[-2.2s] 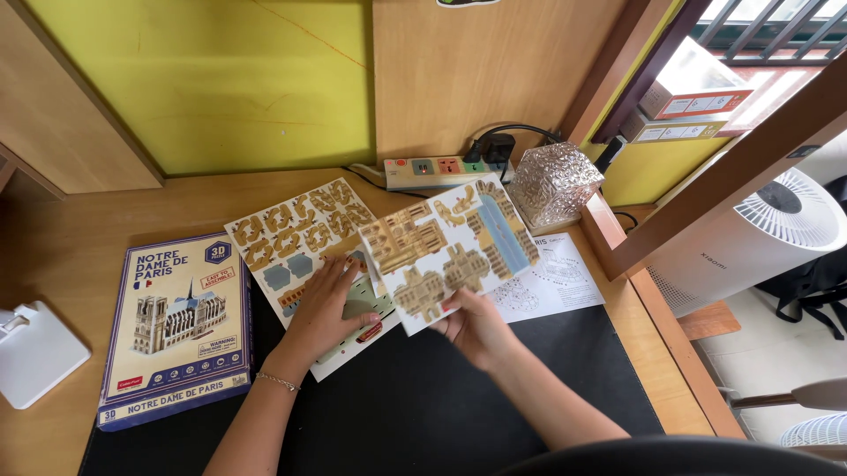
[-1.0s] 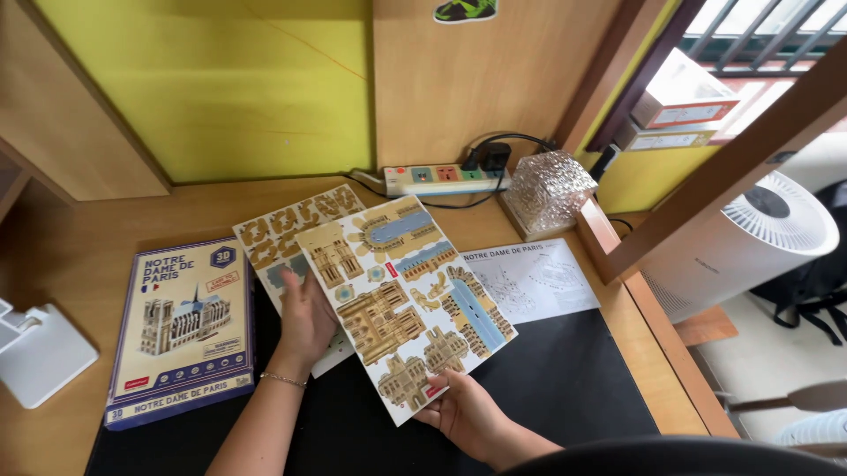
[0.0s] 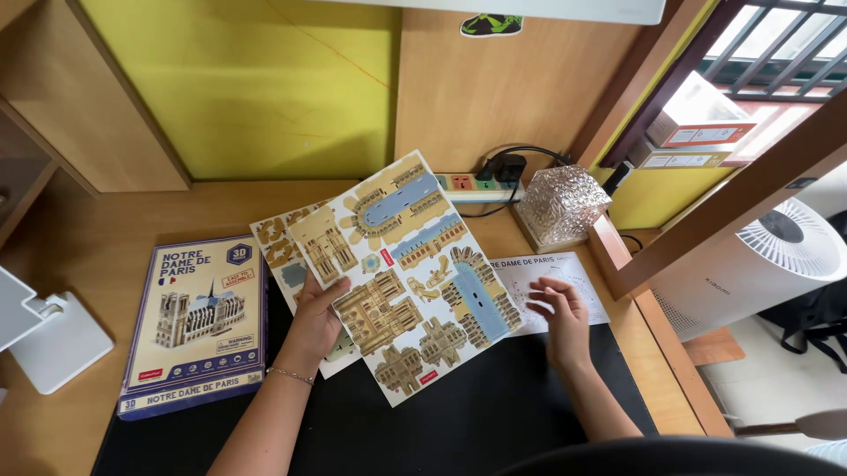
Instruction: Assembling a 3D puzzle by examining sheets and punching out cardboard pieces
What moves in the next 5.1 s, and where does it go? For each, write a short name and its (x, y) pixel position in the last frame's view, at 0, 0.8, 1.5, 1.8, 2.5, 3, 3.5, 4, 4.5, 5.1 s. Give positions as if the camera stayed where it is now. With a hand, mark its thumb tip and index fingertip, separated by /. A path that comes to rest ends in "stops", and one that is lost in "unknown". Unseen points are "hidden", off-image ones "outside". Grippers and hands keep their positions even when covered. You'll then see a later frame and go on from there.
puzzle sheet with cathedral facade and blue roof pieces: (405, 275) (413, 259) (416, 261) (423, 264) (413, 256) (409, 254) (398, 245) stops
left hand: (341, 288)/(320, 259) (370, 293)/(352, 260) (370, 297)/(361, 283) (375, 287)/(359, 290) (384, 309)/(378, 285) (387, 310)/(380, 290) (380, 300)/(372, 287) (384, 298)/(374, 286) (380, 294)/(374, 280) (377, 295)/(371, 285)
right hand: (547, 289)/(541, 279) (482, 333)/(477, 324) (483, 331)/(482, 329) (483, 332)/(482, 332) (487, 331)/(485, 330) (486, 331)/(481, 323) (471, 344)/(463, 333) (469, 346)/(461, 333) (462, 361)/(452, 327) (453, 368)/(463, 318)

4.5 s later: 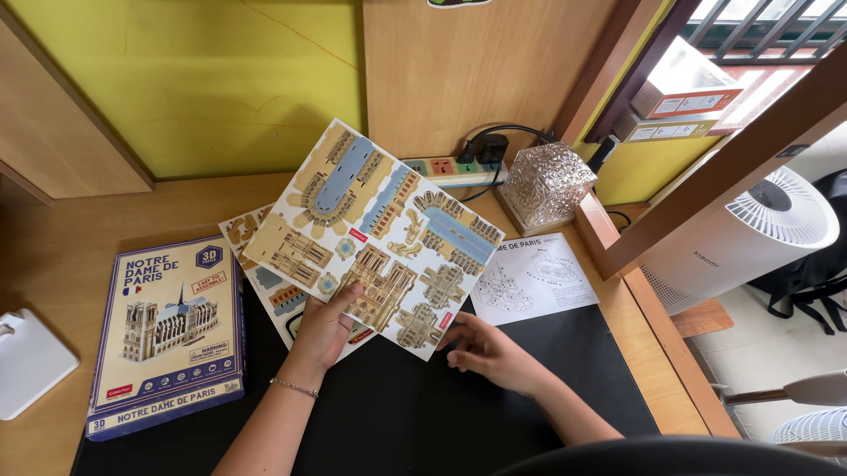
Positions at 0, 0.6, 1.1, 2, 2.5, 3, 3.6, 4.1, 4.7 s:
puzzle sheet with cathedral facade and blue roof pieces: (373, 238) (370, 238) (371, 238) (374, 235) (385, 238) (414, 227) (425, 225) (425, 225) (444, 255)
left hand: (360, 289)/(354, 275) (357, 290)/(351, 280) (358, 289)/(351, 269) (360, 286)/(362, 283) (374, 293)/(375, 279) (378, 311)/(367, 282) (380, 300)/(371, 277) (382, 300)/(372, 279) (230, 263)/(212, 250)
right hand: (449, 353)/(438, 318) (440, 361)/(448, 308) (441, 359)/(445, 309) (447, 350)/(443, 311) (456, 323)/(464, 324) (499, 300)/(501, 286) (507, 292)/(513, 276) (509, 289)/(510, 273) (539, 274)/(534, 264)

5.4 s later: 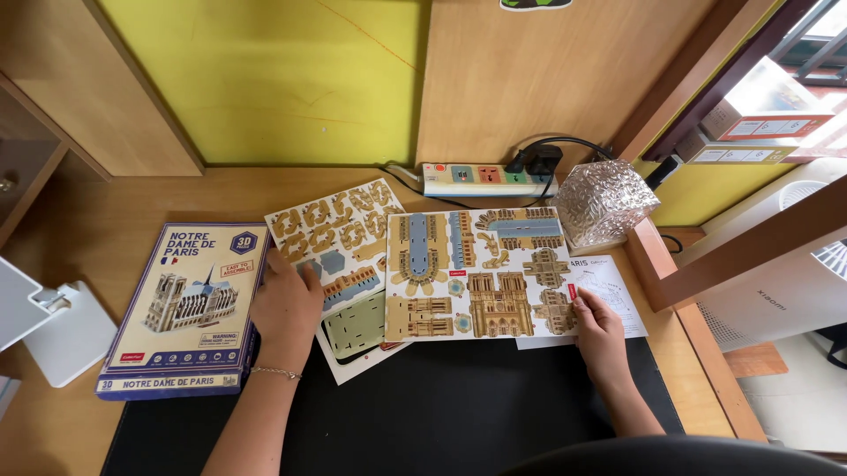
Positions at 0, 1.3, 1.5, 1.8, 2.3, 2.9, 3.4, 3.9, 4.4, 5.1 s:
puzzle sheet with cathedral facade and blue roof pieces: (479, 271) (505, 292) (516, 293) (520, 294) (477, 309) (486, 312) (516, 326) (526, 330) (532, 337) (532, 337)
puzzle sheet with green base and small tan pieces: (347, 274) (436, 387) (433, 387) (429, 385) stops
white Notre Dame instruction sheet: (588, 294) (588, 294) (588, 294) (588, 294) (588, 294) (588, 294) (588, 294) (588, 294) (621, 294) (649, 244)
left hand: (305, 265)/(274, 255) (364, 304)/(351, 272) (360, 305)/(351, 276) (348, 294)/(345, 277) (361, 287)/(326, 284) (356, 293)/(327, 284) (372, 296)/(354, 269) (447, 337)/(427, 278) (453, 359)/(441, 292) (448, 356)/(449, 300)
right hand: (581, 298)/(576, 288) (598, 303)/(586, 296) (611, 300)/(601, 294) (615, 299)/(606, 293) (564, 322)/(569, 312) (572, 332)/(577, 312) (604, 332)/(616, 324) (615, 312)/(659, 306) (633, 311)/(654, 306) (670, 242)/(662, 241)

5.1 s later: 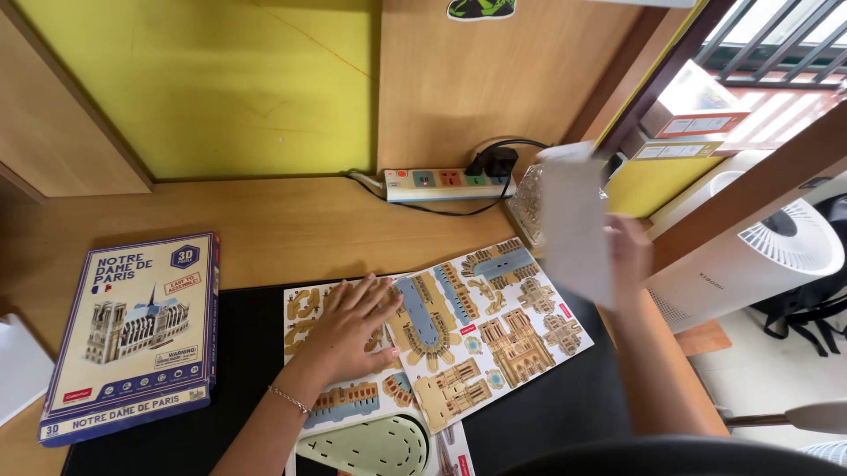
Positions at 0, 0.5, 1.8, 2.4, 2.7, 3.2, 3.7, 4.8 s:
puzzle sheet with cathedral facade and blue roof pieces: (484, 329) (484, 329) (484, 329) (488, 339) (486, 338) (512, 345) (524, 334) (519, 332)
white Notre Dame instruction sheet: (576, 227) (431, 233) (431, 221) stops
left hand: (402, 356)/(403, 301) (364, 303)/(351, 272) (362, 316)/(346, 276) (369, 330)/(350, 278) (366, 329)/(348, 278) (364, 327)/(338, 279) (327, 325)/(319, 279) (299, 293)/(303, 294)
right hand: (606, 229)/(599, 228) (487, 237)/(490, 238) (444, 287)/(444, 277) (414, 374)/(416, 322) (413, 374)/(416, 323) (429, 368)/(440, 321) (441, 356)/(450, 308) (408, 417)/(386, 375)

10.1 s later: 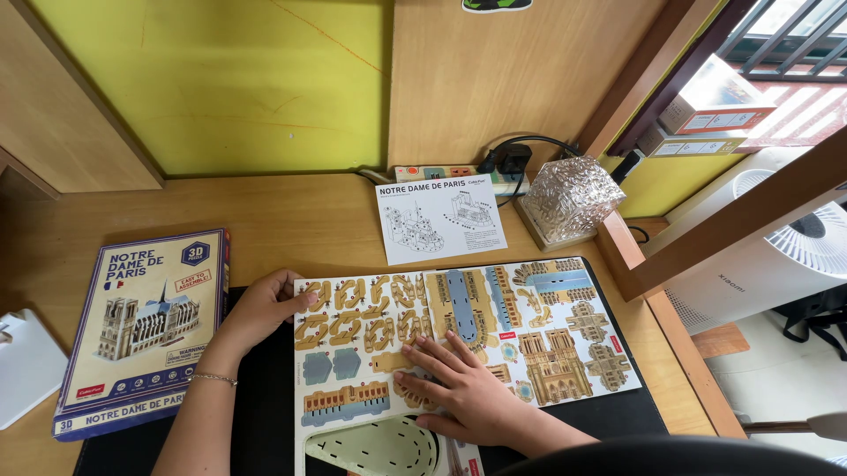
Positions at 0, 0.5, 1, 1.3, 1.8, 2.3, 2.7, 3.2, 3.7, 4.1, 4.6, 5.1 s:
left hand: (316, 296)/(302, 302) (317, 297)/(300, 302) (317, 297)/(304, 301) (315, 298)/(299, 303) (316, 297)/(299, 301) (316, 297)/(300, 301) (316, 294)/(304, 298) (310, 293)/(312, 288) (312, 294)/(310, 290) (318, 293)/(307, 286) (419, 338)/(412, 293) (415, 330)/(413, 295)
right hand: (415, 420)/(394, 376) (414, 420)/(394, 376) (414, 420)/(394, 377) (415, 421)/(393, 375) (415, 420)/(395, 377) (414, 421)/(394, 376) (414, 420)/(394, 376) (415, 421)/(394, 375) (412, 422)/(406, 351) (413, 420)/(405, 354) (435, 388)/(405, 356) (426, 415)/(397, 397)

